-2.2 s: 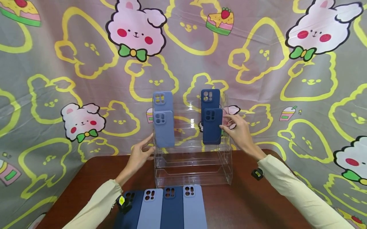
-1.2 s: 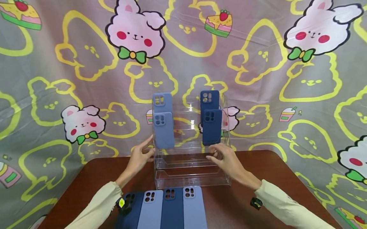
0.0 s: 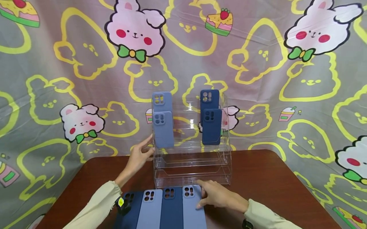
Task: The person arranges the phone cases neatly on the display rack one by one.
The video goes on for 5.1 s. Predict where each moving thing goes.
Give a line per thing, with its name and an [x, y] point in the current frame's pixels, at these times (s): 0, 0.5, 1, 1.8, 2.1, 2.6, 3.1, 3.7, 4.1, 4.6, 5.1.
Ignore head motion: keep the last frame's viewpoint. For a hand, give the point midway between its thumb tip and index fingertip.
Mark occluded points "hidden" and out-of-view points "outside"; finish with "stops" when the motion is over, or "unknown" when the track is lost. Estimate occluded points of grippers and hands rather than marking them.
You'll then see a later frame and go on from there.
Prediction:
light blue phone case: [194, 208] [196, 211] [196, 209] [194, 183] [194, 165] [189, 147] [184, 141] [176, 144] [171, 147] [167, 149] [167, 149]
right hand: [193, 195] [198, 204] [199, 195] [200, 166] [201, 150] [198, 134] [193, 128] [184, 132] [178, 134] [173, 138] [174, 140]

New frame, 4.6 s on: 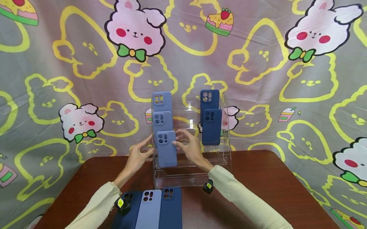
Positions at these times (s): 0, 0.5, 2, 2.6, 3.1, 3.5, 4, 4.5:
dark blue phone case: [171, 209] [171, 209] [171, 209] [171, 210] [175, 211] [177, 212] [180, 212] [181, 207]
right hand: [173, 138] [174, 140] [174, 182] [170, 208] [176, 204] [180, 203] [183, 200] [183, 191]

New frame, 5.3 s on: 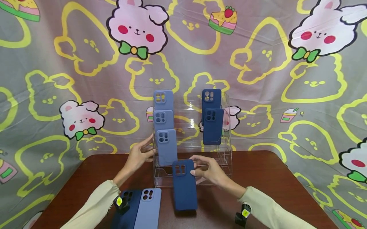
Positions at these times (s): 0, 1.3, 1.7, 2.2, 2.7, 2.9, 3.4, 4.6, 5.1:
dark blue phone case: [185, 184] [210, 140] [212, 144] [214, 145] stops
right hand: [190, 167] [218, 127] [219, 132] [222, 133] [222, 133] [222, 133] [210, 144] [157, 198] [155, 200]

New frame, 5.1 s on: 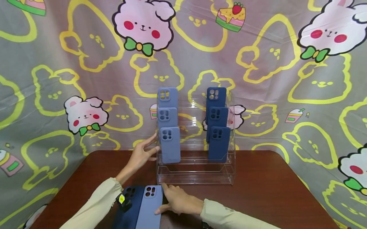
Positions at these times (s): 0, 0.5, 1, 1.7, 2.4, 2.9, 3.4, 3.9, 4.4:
light blue phone case: [150, 207] [155, 210] [158, 210] [162, 199] [172, 152] [169, 165] stops
right hand: [157, 197] [160, 200] [165, 200] [167, 182] [177, 142] [174, 154] [190, 146] [235, 134] [233, 142]

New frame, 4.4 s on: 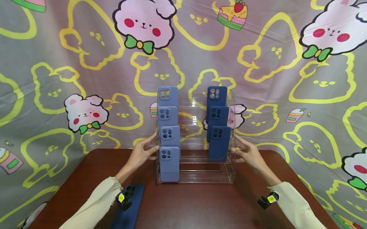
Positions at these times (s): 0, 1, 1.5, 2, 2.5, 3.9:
dark blue phone case: [127, 207] [128, 209] [131, 211] [140, 203] [192, 160] hidden
left hand: [158, 140] [132, 190] [129, 193] [136, 180] [185, 141] unknown

